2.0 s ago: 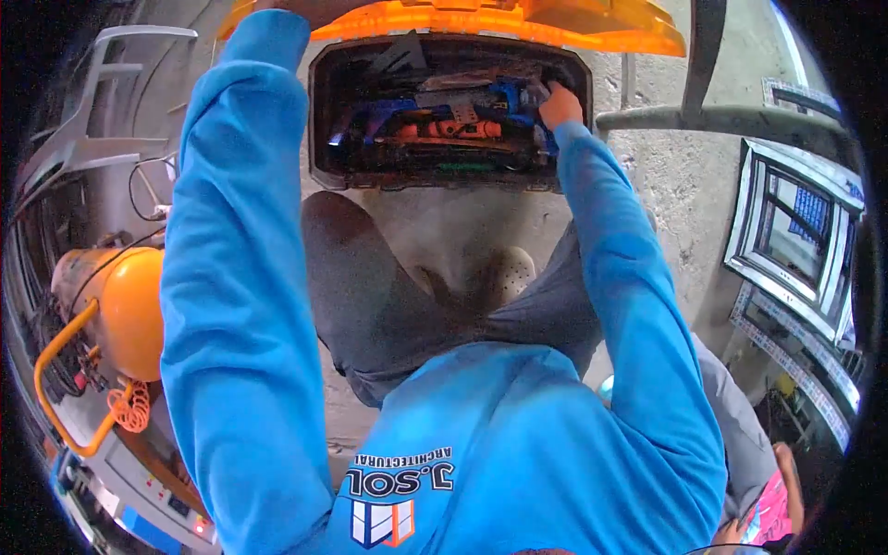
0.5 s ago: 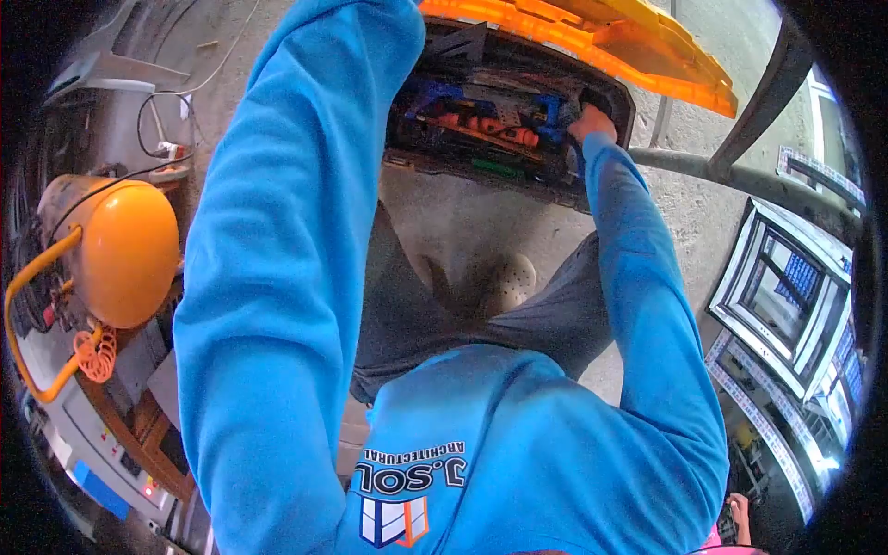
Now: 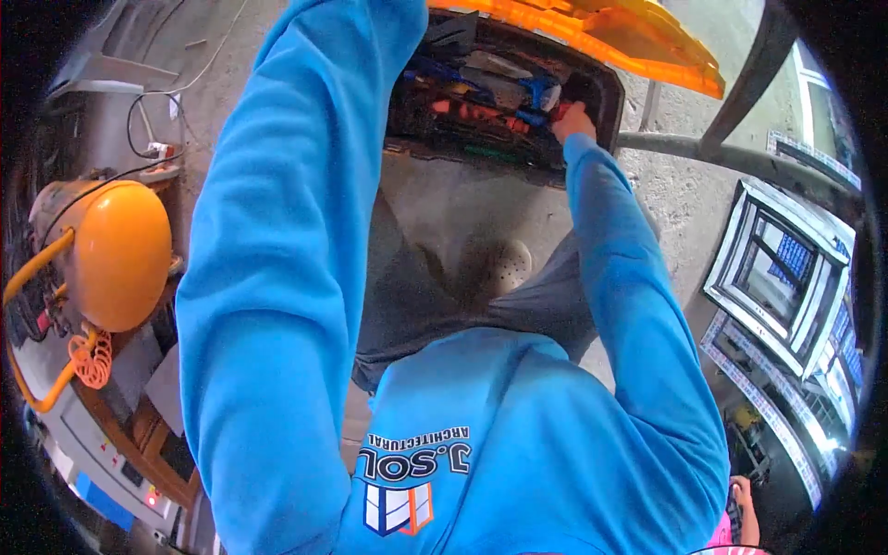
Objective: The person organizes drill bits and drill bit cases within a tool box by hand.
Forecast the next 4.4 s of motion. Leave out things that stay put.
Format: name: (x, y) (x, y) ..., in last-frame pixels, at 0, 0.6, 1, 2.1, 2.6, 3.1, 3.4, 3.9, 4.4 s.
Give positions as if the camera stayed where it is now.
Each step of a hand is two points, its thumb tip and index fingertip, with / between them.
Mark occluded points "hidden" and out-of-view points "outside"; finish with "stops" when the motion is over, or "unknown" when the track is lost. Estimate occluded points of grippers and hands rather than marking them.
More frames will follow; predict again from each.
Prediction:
yellow toolbox lid: hidden (535, 9) (503, 84) (492, 89) stops
red drill bit case body: hidden (624, 181) (501, 250) (349, 93) (351, 94) (352, 93) (356, 90) (364, 72) (370, 65)
red Dormer case cap: hidden (578, 203) (475, 304) (571, 109) (581, 120) stops
large bunch of drill bits: hidden hidden hidden (374, 118) (377, 118) (384, 119) (383, 114) (381, 90) (380, 81)

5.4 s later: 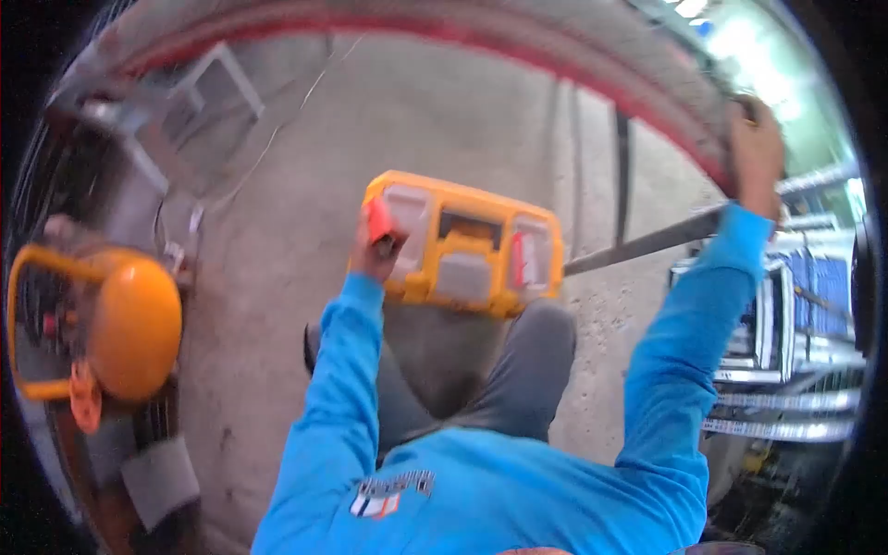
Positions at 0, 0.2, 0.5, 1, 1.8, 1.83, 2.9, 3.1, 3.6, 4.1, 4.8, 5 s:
red drill bit case body: (380, 225) (380, 223) (393, 223) (383, 227) (374, 225) (373, 225) (405, 234) (403, 234) (398, 237) (400, 243) (397, 233) (397, 233)
large bunch of drill bits: (386, 246) (388, 244) (397, 257) (413, 280) (420, 282) (420, 282) (456, 271) (457, 269) (460, 267) (458, 263) (446, 258) (444, 255)
left hand: (367, 208)/(383, 208) (360, 209)/(381, 211) (384, 211)/(389, 205) (376, 210)/(378, 206) (357, 206)/(377, 213) (355, 206)/(376, 212) (415, 223)/(388, 213) (414, 222)/(388, 214) (406, 224)/(384, 219) (404, 214)/(392, 209) (447, 235)/(456, 244) (438, 227)/(453, 233)
right hand: (735, 100)/(742, 93) (719, 112)/(725, 100) (462, 231)/(437, 228) (424, 254)/(399, 259) (428, 280)/(420, 302) (430, 280)/(420, 302) (464, 258)/(442, 280) (467, 257)/(445, 279) (472, 255)/(450, 276) (471, 251)/(448, 268) (451, 243)/(429, 259) (449, 240)/(431, 252)

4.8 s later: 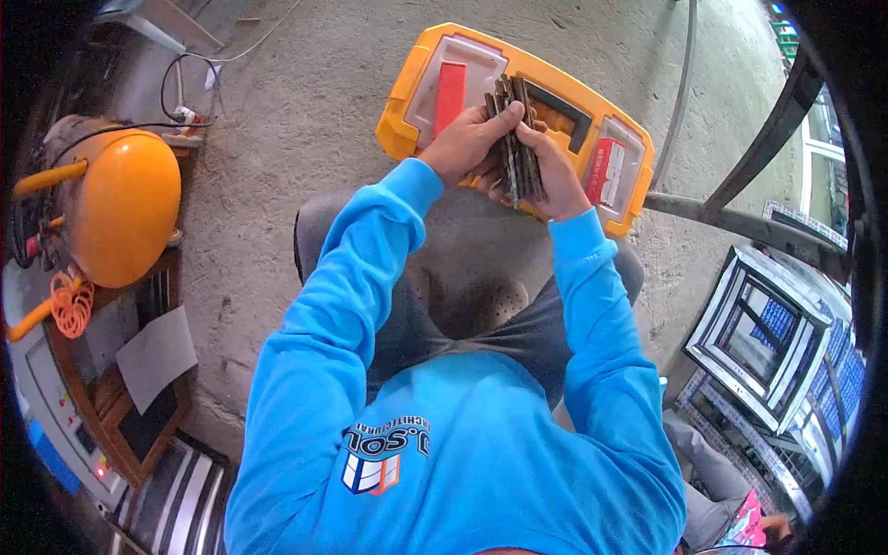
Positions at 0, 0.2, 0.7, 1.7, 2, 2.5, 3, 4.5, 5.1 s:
large bunch of drill bits: (513, 142) (512, 137) (527, 135) (511, 127) (509, 127) (505, 124) (500, 126) stops
left hand: (525, 111)/(532, 126) (513, 96)/(530, 110) (520, 102)/(536, 110) (509, 106)/(519, 111) (513, 115)/(521, 107) (488, 106)/(526, 95) (488, 108)/(523, 99) (509, 103)/(523, 105) (503, 102)/(519, 104)
right hand: (526, 123)/(489, 136) (525, 118)/(494, 128) (545, 127)/(525, 117) (548, 96)/(496, 105) (534, 104)/(494, 110) (519, 128)/(494, 122) (529, 125)/(513, 108) (532, 125)/(506, 114) (523, 118)/(495, 117)

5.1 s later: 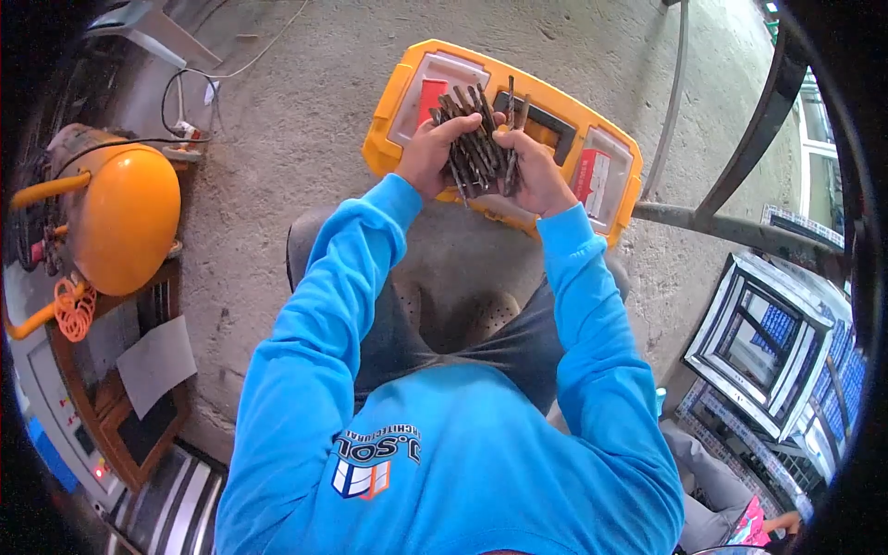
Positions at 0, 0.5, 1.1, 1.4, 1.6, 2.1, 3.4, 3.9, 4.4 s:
large bunch of drill bits: (473, 142) (465, 140) (399, 110) (401, 117) (409, 115) (408, 115) (409, 121) (415, 121) (420, 121)
small bunch of drill bits: (516, 136) (526, 117) (522, 111) (514, 108) (513, 108) (502, 111) (494, 122) (521, 113) (543, 116)
long dark drill bit: hidden (491, 105) (485, 121) (479, 120) (479, 125) (470, 126) (461, 137) (483, 133) (499, 116)
left hand: (477, 118)/(495, 119) (471, 112)/(486, 110) (392, 76)/(405, 83) (412, 77)/(417, 91) (436, 87)/(435, 89) (436, 91)/(432, 91) (427, 86)/(429, 89) (439, 91)/(429, 92) (443, 91)/(432, 94)
right hand: (500, 133)/(473, 133) (499, 131)/(494, 121) (503, 128)/(490, 135) (497, 129)/(487, 146) (498, 130)/(485, 148) (490, 131)/(474, 147) (481, 139)/(462, 158) (507, 134)/(479, 149) (535, 119)/(505, 130)

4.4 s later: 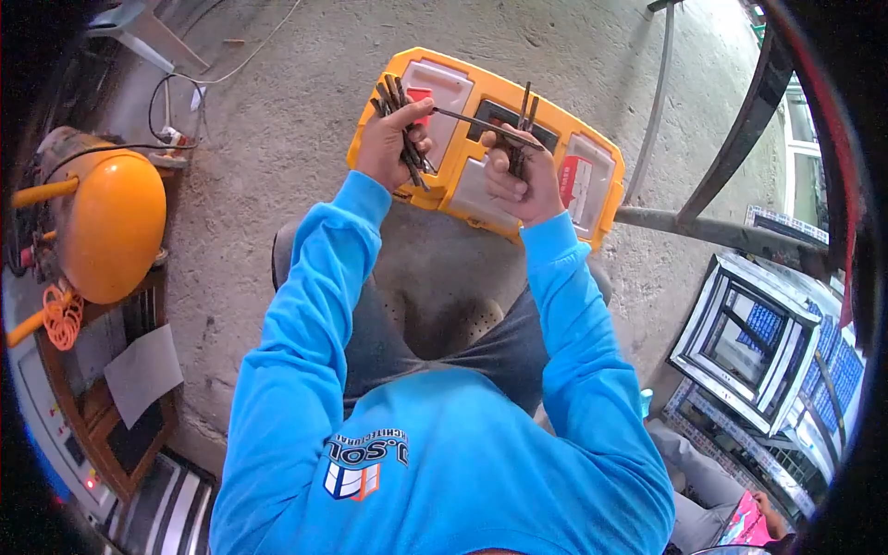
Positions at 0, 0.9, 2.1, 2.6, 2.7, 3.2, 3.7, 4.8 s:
large bunch of drill bits: (404, 130) (395, 129) (406, 123) (372, 110) (356, 110) (394, 109) (391, 107) (397, 95)
small bunch of drill bits: (524, 125) (474, 160) hidden (528, 101) (498, 107) (470, 100) (467, 103) (452, 112)
left hand: (427, 100)/(415, 103) (408, 93)/(409, 108) (386, 72)/(396, 97) (352, 73)/(370, 74) (338, 76)/(353, 76) (368, 80)/(401, 69) (352, 76)/(402, 67) (345, 76)/(410, 64)
right hand: (517, 127)/(487, 138) (455, 192)/(456, 189) unknown

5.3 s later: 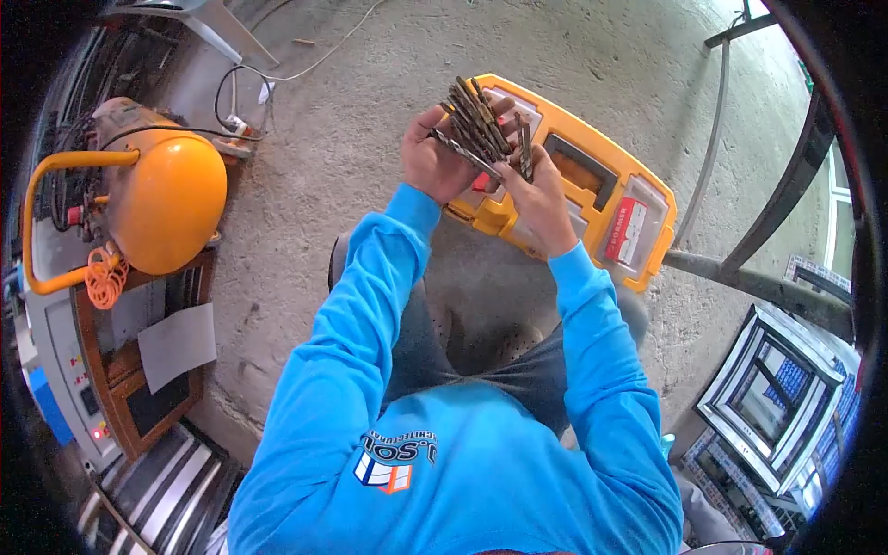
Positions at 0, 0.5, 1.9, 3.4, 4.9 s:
large bunch of drill bits: (476, 121) (464, 120) (488, 132) (478, 150) (485, 162)
small bunch of drill bits: (524, 147) (521, 156) (516, 146) (537, 132) (562, 128)
shiny silver drill bit: (468, 155) (456, 150) (485, 171) hidden hidden
left hand: (437, 104)/(488, 92) (421, 107)/(473, 89) (463, 121)/(505, 114) (488, 127)/(503, 131) (475, 130)/(519, 128)
right hand: (500, 165)/(508, 156) (505, 183)/(503, 157) (492, 161)/(495, 163) (522, 158)/(513, 154) (543, 142)/(530, 141)

